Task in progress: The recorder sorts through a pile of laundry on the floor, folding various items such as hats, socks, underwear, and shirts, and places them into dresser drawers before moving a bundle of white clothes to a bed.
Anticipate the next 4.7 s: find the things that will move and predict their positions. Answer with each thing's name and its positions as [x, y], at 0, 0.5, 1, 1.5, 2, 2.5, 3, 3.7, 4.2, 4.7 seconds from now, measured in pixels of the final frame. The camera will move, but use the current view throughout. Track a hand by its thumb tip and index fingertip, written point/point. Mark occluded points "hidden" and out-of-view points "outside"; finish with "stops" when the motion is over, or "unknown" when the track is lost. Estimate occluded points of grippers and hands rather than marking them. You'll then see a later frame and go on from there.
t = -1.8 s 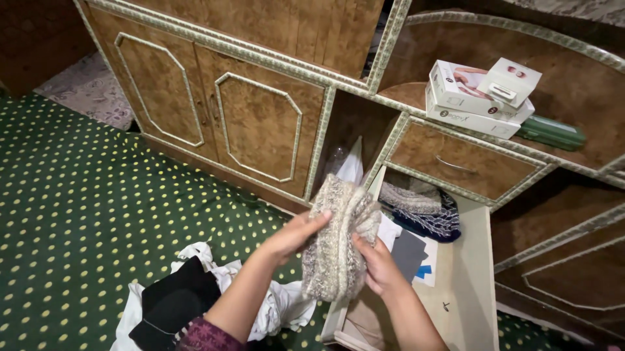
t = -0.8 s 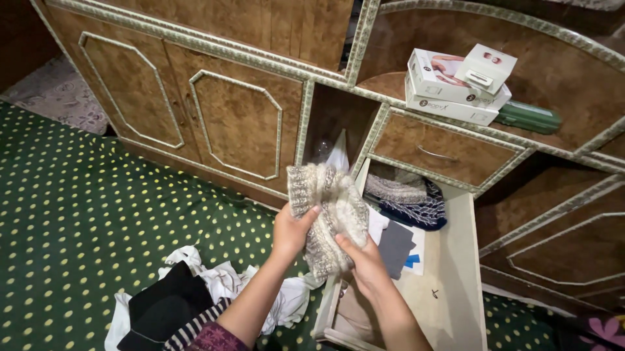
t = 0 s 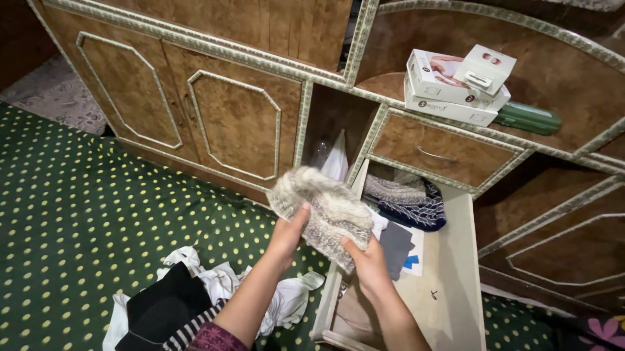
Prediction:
beige knitted hat: [320, 213] [307, 219] [324, 238] [331, 249] [353, 249] [405, 222] [397, 199] stops
left hand: [305, 206]/[309, 207] [292, 209]/[312, 205] [314, 222]/[319, 210] [329, 207]/[327, 201] [362, 200]/[359, 198] [365, 195]/[357, 174] [359, 197]/[350, 171] [363, 197]/[353, 171] stops
right hand: [344, 239]/[346, 223] [344, 272]/[331, 243] [346, 236]/[346, 228] [353, 239]/[353, 232] [376, 252]/[380, 234] [421, 220]/[426, 215] [398, 186]/[404, 191] [408, 177]/[415, 178] [387, 175]/[409, 168] [394, 182]/[413, 172]

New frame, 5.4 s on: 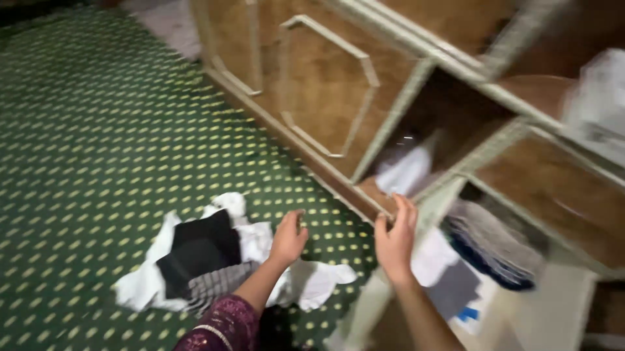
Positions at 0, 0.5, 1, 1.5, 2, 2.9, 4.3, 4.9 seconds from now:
dark grey cap with white seam: [190, 265] [190, 265] [182, 252] [184, 254] [189, 261] [281, 257] [522, 242] [525, 230]
left hand: [304, 228]/[300, 212] [197, 253]/[192, 246] [212, 256]/[194, 244] [222, 248]/[196, 243] [177, 259]/[170, 249] [267, 219]/[283, 218] [474, 219]/[464, 203] [484, 209]/[486, 193]
right hand: [382, 214]/[395, 194] [290, 220]/[292, 200] [294, 222]/[296, 202] [294, 217]/[297, 196] [297, 217]/[299, 197] [313, 257]/[310, 237] [538, 252]/[539, 243] [530, 228]/[536, 231]

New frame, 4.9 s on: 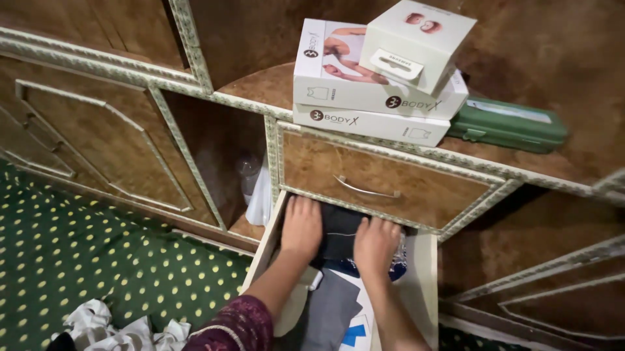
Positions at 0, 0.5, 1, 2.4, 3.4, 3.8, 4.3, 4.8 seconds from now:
dark grey cap with white seam: [338, 232] [333, 239] [326, 233] [322, 229] stops
left hand: [315, 217]/[313, 199] [332, 213]/[326, 199] [313, 237]/[319, 221] outside outside outside outside outside
right hand: [362, 220]/[372, 218] [332, 225]/[344, 203] [331, 224]/[345, 202] outside/[48, 327] outside outside outside outside

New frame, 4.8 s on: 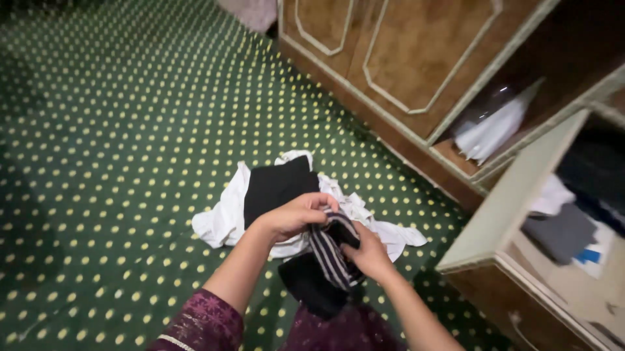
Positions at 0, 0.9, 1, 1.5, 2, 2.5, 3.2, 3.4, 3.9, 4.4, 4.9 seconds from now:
navy and white striped beanie: [335, 249] [437, 252] [455, 244] [436, 303] outside outside outside outside outside outside outside
left hand: [325, 222]/[334, 215] [318, 166]/[321, 156] [330, 164]/[342, 158] [402, 159]/[421, 135] [529, 247]/[554, 217] [398, 252]/[395, 230] [522, 187]/[524, 170] [581, 156]/[581, 155] [566, 77]/[567, 93] [581, 27]/[583, 48] [571, 82]/[554, 95]
right hand: [345, 249]/[347, 225] [532, 256]/[545, 250] [539, 256]/[548, 246] [478, 294]/[509, 298] [468, 290]/[464, 261] outside outside outside outside outside outside

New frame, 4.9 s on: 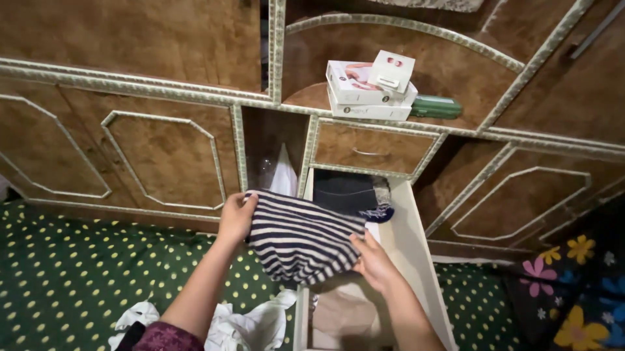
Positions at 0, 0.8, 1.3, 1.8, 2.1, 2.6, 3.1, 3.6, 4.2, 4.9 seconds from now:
navy and white striped beanie: [303, 239] [337, 210] [329, 221] [342, 233] [378, 234] [382, 199] [385, 208] [380, 214] [372, 214] [388, 202]
left hand: [254, 195]/[256, 199] [304, 184]/[330, 191] [310, 194]/[339, 202] [336, 208]/[347, 212] [337, 209]/[335, 200] [332, 208]/[330, 189] [328, 212]/[326, 190] [328, 210]/[326, 190] [327, 209]/[325, 190] [327, 204]/[326, 187]
right hand: [351, 236]/[346, 229] [388, 191]/[369, 188] [358, 189]/[338, 190] [361, 218]/[352, 216] [384, 212]/[391, 207] [379, 196]/[386, 195] [371, 174]/[376, 165] [372, 186]/[378, 179] [379, 188]/[382, 178] [364, 182]/[368, 177]

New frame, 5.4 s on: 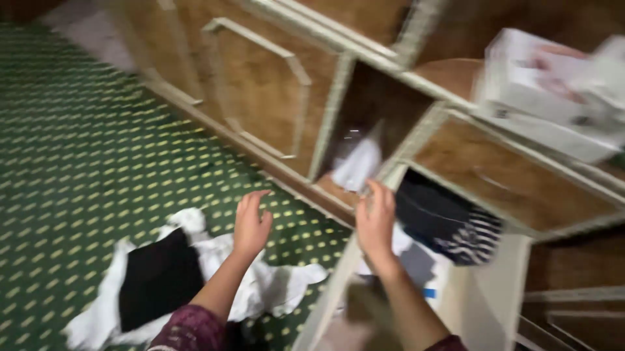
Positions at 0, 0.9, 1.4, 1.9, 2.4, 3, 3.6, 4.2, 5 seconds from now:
black beanie: [180, 273] [180, 273] [179, 262] [175, 252] [179, 239] [205, 280] [224, 296] [260, 308] [416, 197]
left hand: [267, 214]/[267, 193] [148, 280]/[145, 276] [176, 264]/[176, 270] [157, 244]/[171, 230] [146, 258]/[157, 226] [143, 298]/[176, 267] [198, 292]/[225, 279] [272, 250]/[274, 230] [378, 238]/[374, 200]
right hand: [363, 199]/[368, 182] [227, 258]/[230, 238] [244, 266]/[247, 248] [215, 244]/[226, 233] [245, 216]/[238, 205] [300, 226]/[295, 206] [309, 230]/[300, 222] [274, 298]/[283, 255] [419, 200]/[428, 191]

